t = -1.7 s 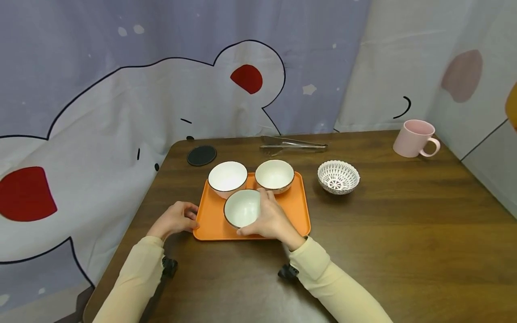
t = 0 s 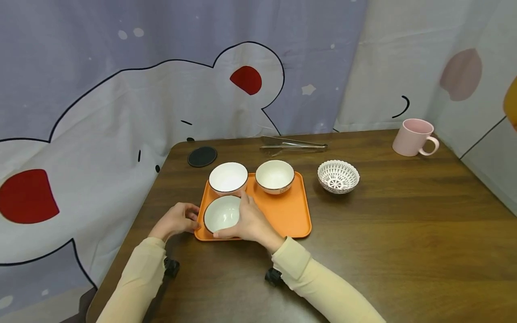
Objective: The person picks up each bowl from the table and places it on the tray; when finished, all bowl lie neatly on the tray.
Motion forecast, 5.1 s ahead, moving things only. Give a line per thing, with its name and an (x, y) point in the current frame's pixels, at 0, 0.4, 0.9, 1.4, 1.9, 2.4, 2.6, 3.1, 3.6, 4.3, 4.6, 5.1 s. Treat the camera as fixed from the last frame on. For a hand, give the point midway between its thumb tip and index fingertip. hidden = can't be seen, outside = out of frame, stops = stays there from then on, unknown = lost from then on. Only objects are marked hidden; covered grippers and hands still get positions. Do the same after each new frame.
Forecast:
right hand: (225, 210) (232, 205) (241, 203) (249, 200) (260, 195) (268, 193) (271, 192) (279, 191) (291, 186) (310, 181) (319, 181) (335, 177)

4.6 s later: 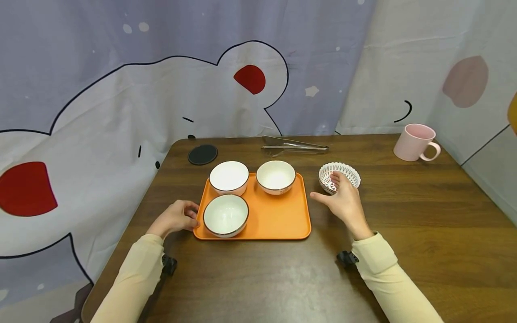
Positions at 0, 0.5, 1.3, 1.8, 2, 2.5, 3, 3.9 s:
white lattice bowl: (339, 179) (339, 179) (339, 178) (338, 175) (337, 173) (333, 175) (329, 181) hidden
right hand: (319, 182) (336, 180) (339, 180) (338, 177) (337, 175) (333, 178) (330, 183) unknown

